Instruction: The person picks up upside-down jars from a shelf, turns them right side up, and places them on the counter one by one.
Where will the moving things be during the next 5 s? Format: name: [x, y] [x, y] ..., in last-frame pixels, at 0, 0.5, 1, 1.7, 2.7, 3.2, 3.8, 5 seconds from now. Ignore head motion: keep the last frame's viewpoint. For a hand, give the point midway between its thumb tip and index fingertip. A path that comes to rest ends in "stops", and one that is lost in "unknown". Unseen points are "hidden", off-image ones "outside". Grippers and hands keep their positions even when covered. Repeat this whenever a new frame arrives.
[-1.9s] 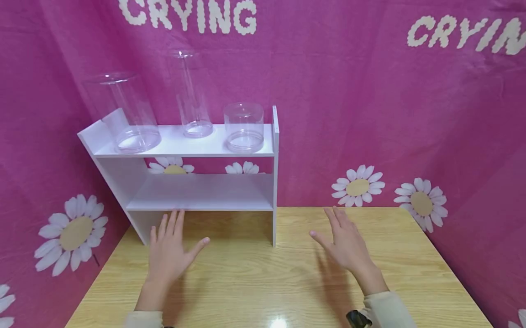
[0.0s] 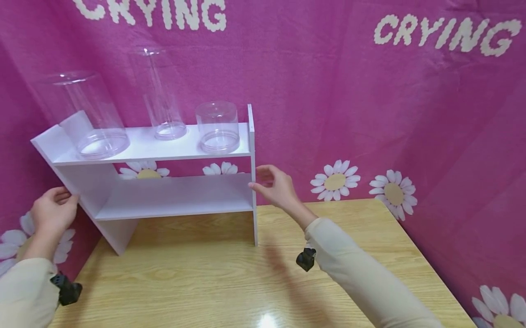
white two-tier shelf: [164, 182] [165, 183] [165, 183] [187, 181] [227, 181] [239, 181] [249, 182] [258, 181]
right hand: [257, 177] [256, 177] [258, 177] [276, 176] [314, 175] [324, 175] [333, 176] [341, 177]

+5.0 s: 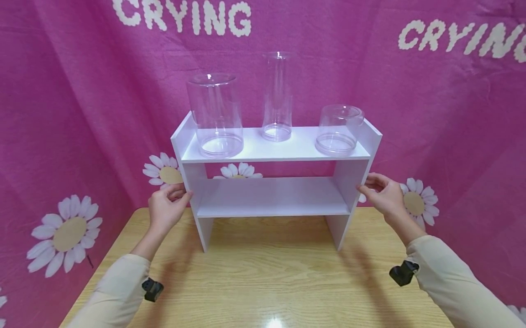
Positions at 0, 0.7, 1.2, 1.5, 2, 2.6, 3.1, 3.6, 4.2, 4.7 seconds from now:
large wide clear jar: [216, 115] [216, 115] [216, 115] [216, 115] [216, 115] [216, 115] [216, 116] [210, 120] [214, 141] [227, 192]
left hand: [196, 188] [197, 187] [185, 164] [178, 141] [192, 110] [213, 90] [218, 89] [207, 91] [207, 114] [224, 167]

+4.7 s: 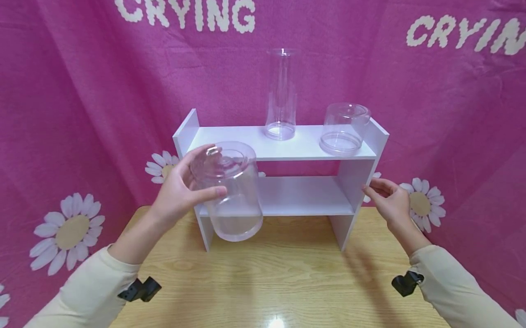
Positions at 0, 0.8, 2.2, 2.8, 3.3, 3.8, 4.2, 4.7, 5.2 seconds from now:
large wide clear jar: [230, 191] [246, 217] [264, 227] [267, 236] [263, 253] [261, 253] [259, 254] [257, 253] [246, 254]
left hand: [227, 167] [243, 193] [257, 204] [245, 207] [265, 238] [270, 251] [269, 253] [266, 248] [247, 253]
right hand: [363, 182] [336, 194] [273, 239] [285, 239] [284, 248] [281, 249] [278, 251] [281, 247] [321, 223]

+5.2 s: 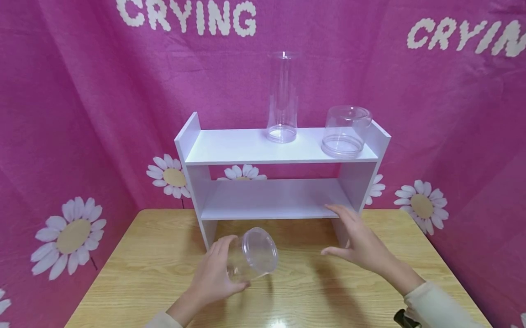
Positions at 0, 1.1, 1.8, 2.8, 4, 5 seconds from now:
large wide clear jar: [248, 257] [226, 266] [217, 268] stops
left hand: [248, 256] [229, 260] [221, 261] [220, 263] [202, 228] [249, 133]
right hand: [323, 226] [371, 201] [367, 196] [362, 196] stops

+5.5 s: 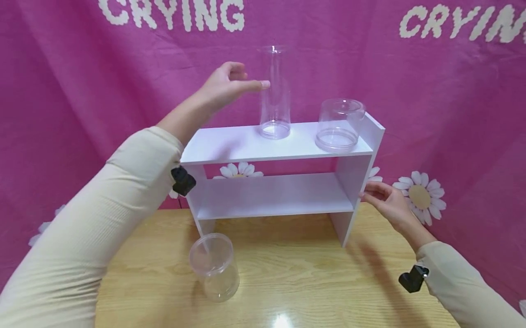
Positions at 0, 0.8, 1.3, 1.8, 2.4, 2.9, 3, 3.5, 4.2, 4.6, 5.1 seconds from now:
tall narrow clear jar: [275, 93] [274, 93] [272, 93] [263, 101] [242, 112] [235, 150] [236, 160] [242, 187] [244, 201] [257, 205] [270, 211]
left hand: [259, 79] [278, 66] [277, 68] [269, 71] [241, 84] [234, 125] [235, 136] [241, 167] [244, 181] [255, 185] [266, 191]
right hand: [359, 189] [359, 190] [359, 190] [358, 190] [357, 190] [357, 191] [357, 190] [357, 190] [362, 184] [328, 196] [288, 217]

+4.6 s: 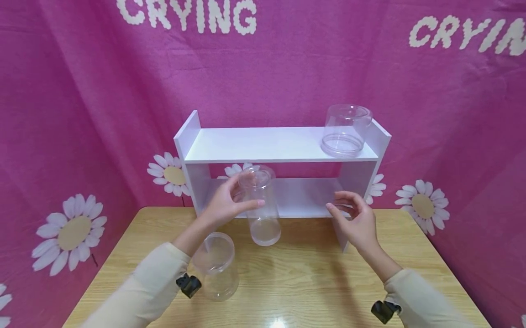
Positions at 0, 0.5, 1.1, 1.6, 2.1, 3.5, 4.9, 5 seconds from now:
tall narrow clear jar: [261, 206] [274, 212] [274, 221] [271, 223] [274, 229] [285, 231] [283, 267] [282, 266]
left hand: [261, 186] [271, 192] [261, 198] [259, 200] [281, 219] [287, 226] [285, 263] [284, 263]
right hand: [332, 200] [292, 219] [285, 232] [296, 229] [297, 229] [333, 209] [374, 190] [372, 190]

